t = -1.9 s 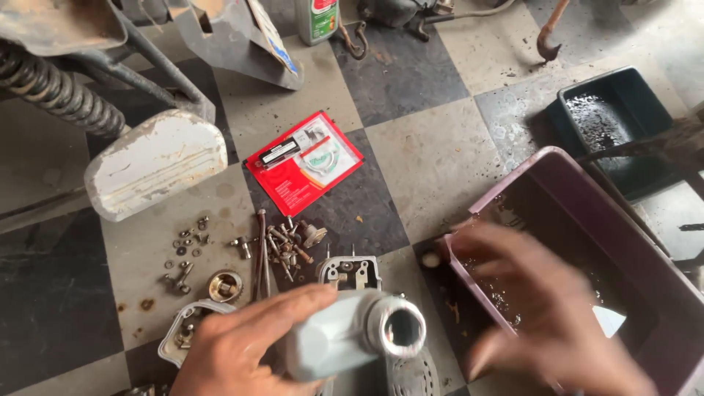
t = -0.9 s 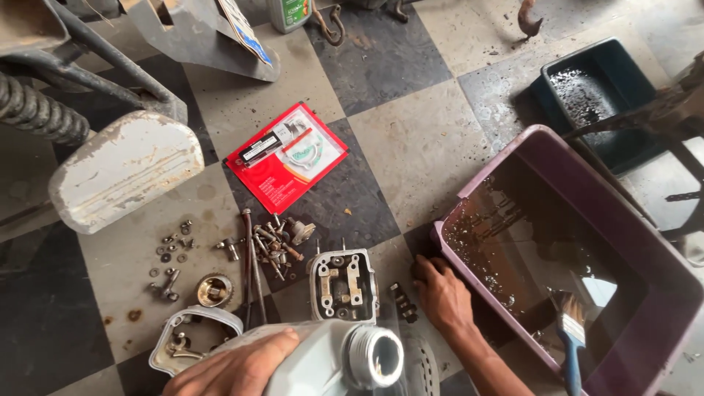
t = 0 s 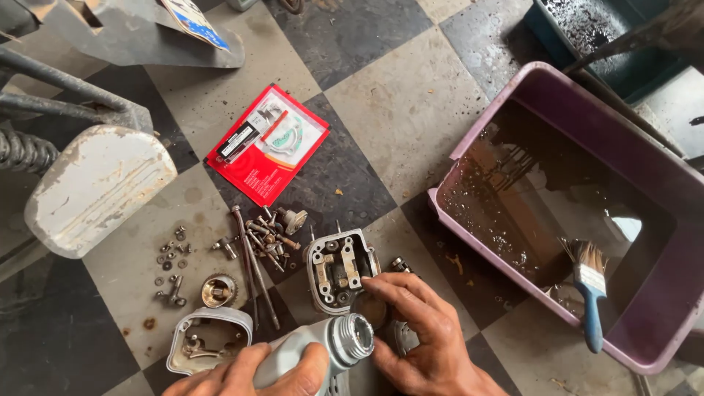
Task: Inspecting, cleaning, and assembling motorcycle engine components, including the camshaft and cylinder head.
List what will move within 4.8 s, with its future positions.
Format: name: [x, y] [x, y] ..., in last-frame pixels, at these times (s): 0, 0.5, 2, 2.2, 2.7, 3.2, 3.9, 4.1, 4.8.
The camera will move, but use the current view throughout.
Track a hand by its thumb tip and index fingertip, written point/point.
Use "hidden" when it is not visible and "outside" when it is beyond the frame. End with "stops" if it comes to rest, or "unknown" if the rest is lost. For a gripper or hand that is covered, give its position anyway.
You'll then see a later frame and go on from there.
grey oil bottle: [303, 354] [300, 354] [294, 360] [295, 359] [308, 334] [348, 143] [352, 135] stops
black bottle cap: [371, 310] [370, 309] [366, 313] [367, 312] [409, 314] [513, 279] [453, 286] stops
steel camshaft with bearings: [401, 268] [401, 268] [401, 268] [401, 268] [401, 268] [401, 268] [401, 268] [406, 267] [421, 264]
left hand: [307, 385]/[315, 350] [302, 394]/[313, 356] outside/[311, 354] outside/[308, 356] [277, 365]/[294, 324] [363, 171]/[322, 126] [376, 182]/[334, 152] [412, 271]/[430, 259] [431, 263]/[418, 245]
right hand: [370, 338]/[367, 279] [369, 341]/[362, 284] [369, 348]/[358, 290] [372, 347]/[361, 289] [400, 351]/[406, 282] [499, 302]/[525, 254] [444, 300]/[464, 276] stops

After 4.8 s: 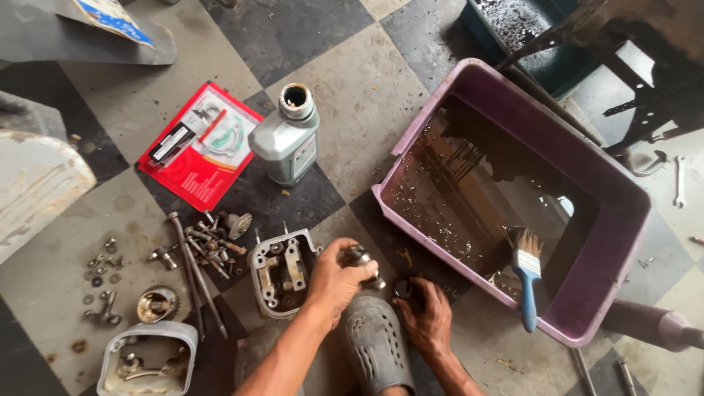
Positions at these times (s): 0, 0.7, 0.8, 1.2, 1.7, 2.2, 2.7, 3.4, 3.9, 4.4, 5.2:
steel camshaft with bearings: [365, 267] [364, 288] [365, 286] [389, 291] stops
left hand: [374, 265]/[362, 249] [351, 265]/[375, 272] [351, 264]/[373, 272] [376, 265]/[394, 277] [373, 265]/[388, 279] [367, 265]/[386, 275] [372, 265]/[384, 275] [377, 266]/[392, 278] [371, 265]/[386, 282] [376, 267]/[384, 286] [378, 266]/[386, 289]
right hand: [395, 302]/[413, 278] [400, 304]/[408, 285] [410, 308]/[413, 288] [415, 331]/[405, 287] [418, 342]/[409, 301] [410, 315]/[410, 293] [436, 338]/[419, 307] [422, 325]/[407, 306] [408, 314]/[411, 293] [428, 324]/[415, 298] [412, 324]/[392, 302]

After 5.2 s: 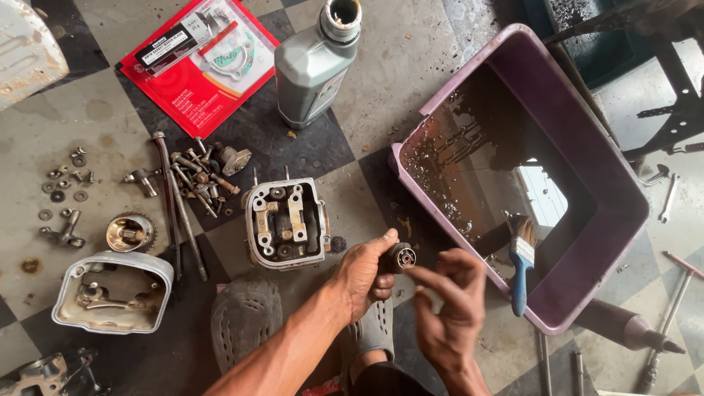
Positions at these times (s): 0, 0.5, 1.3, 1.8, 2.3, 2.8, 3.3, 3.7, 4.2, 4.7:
steel camshaft with bearings: [400, 259] [394, 256] [392, 252] [390, 252] [386, 249] [384, 251] [382, 255] [377, 254] stops
left hand: [392, 230]/[397, 254] [385, 229]/[392, 245] [382, 225]/[389, 245] [379, 224]/[388, 245] [375, 221]/[383, 245] [375, 223]/[384, 249] [379, 226]/[390, 243] [376, 227]/[385, 245] [378, 233]/[373, 226] [385, 241]/[376, 231]
right hand: [419, 292]/[406, 268] [395, 280]/[404, 264] [411, 284]/[407, 261] [402, 278]/[407, 259] [413, 280]/[419, 263] [388, 278]/[392, 258] [390, 268]/[393, 243] [390, 266]/[382, 249] [395, 258]/[400, 247] [401, 265]/[407, 264]

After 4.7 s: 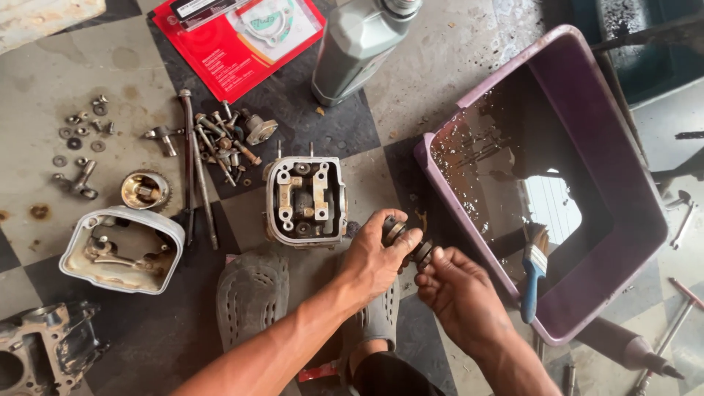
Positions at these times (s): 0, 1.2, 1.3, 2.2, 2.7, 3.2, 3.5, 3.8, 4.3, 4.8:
steel camshaft with bearings: [408, 241] [408, 245] [408, 243] [408, 248] [440, 261] [438, 256] [441, 252] [435, 241] stops
left hand: [419, 233]/[408, 222] [422, 239]/[404, 217] [423, 241]/[396, 215] [424, 260]/[411, 243] [457, 284]/[433, 237] [455, 277]/[443, 212] [454, 269]/[429, 206] [449, 258]/[427, 184] [454, 259]/[434, 190] [454, 255]/[440, 213]
right hand: [431, 259]/[435, 259] [421, 274]/[435, 264] [420, 278]/[430, 269] [426, 273]/[419, 247] [463, 305]/[463, 281] [451, 285]/[447, 270] [408, 273]/[418, 258] [437, 286]/[437, 261] [454, 297]/[458, 259] [461, 297]/[470, 271]

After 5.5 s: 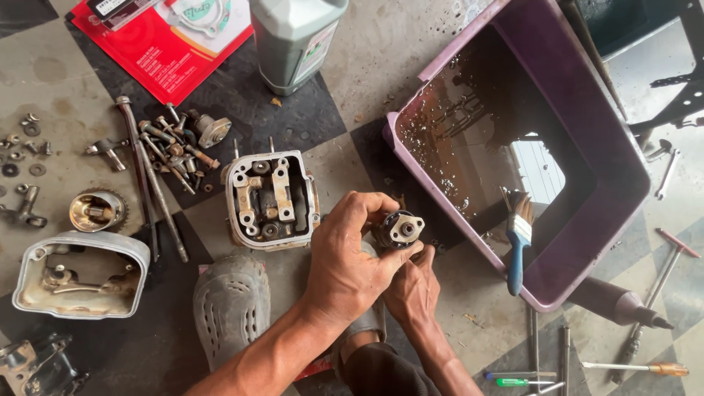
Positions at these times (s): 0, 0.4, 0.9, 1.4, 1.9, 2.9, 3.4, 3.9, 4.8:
left hand: [419, 243]/[389, 202] [415, 240]/[401, 195] [410, 237]/[397, 196] [414, 237]/[390, 198] [419, 238]/[384, 205] [417, 236]/[380, 206] [420, 235]/[386, 207] [417, 235]/[380, 210] [417, 245]/[389, 193]
right hand: [379, 267]/[389, 253] [421, 283]/[422, 246] [415, 288]/[416, 234] [419, 278]/[412, 253] [398, 274]/[394, 257] [438, 290]/[434, 255] [398, 278]/[392, 258] [421, 280]/[414, 256] [436, 296]/[433, 268]

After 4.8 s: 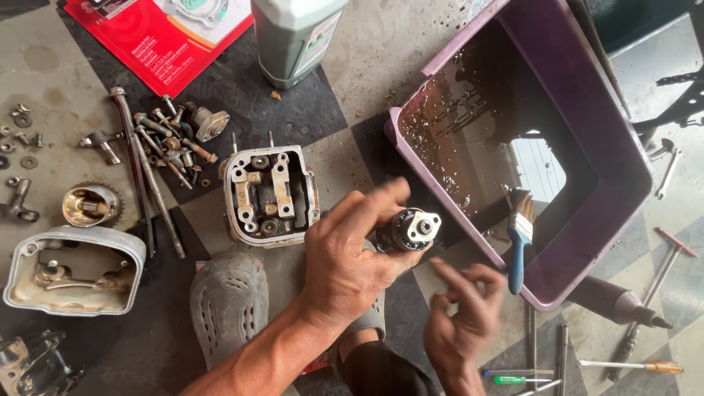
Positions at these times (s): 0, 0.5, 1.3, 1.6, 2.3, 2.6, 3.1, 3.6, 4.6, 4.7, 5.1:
steel camshaft with bearings: [411, 231] [418, 232] [416, 239] [414, 236] [417, 236] [414, 236] [418, 241] [426, 246] [427, 272] [422, 268] [431, 270]
left hand: [423, 243]/[396, 190] [431, 245]/[400, 211] [429, 248]/[397, 218] [432, 246]/[395, 211] [435, 247]/[401, 217] [433, 247]/[398, 217] [434, 252]/[402, 222] [433, 253]/[409, 229] [419, 297]/[424, 257] stops
right hand: [438, 295]/[436, 267] [380, 276]/[388, 258] [430, 281]/[424, 265] [444, 287]/[438, 266] [384, 266]/[398, 237] [441, 287]/[433, 260] [455, 280]/[458, 271] [428, 280]/[473, 227] [439, 290]/[439, 255] [433, 297]/[438, 271] [439, 285]/[436, 258]

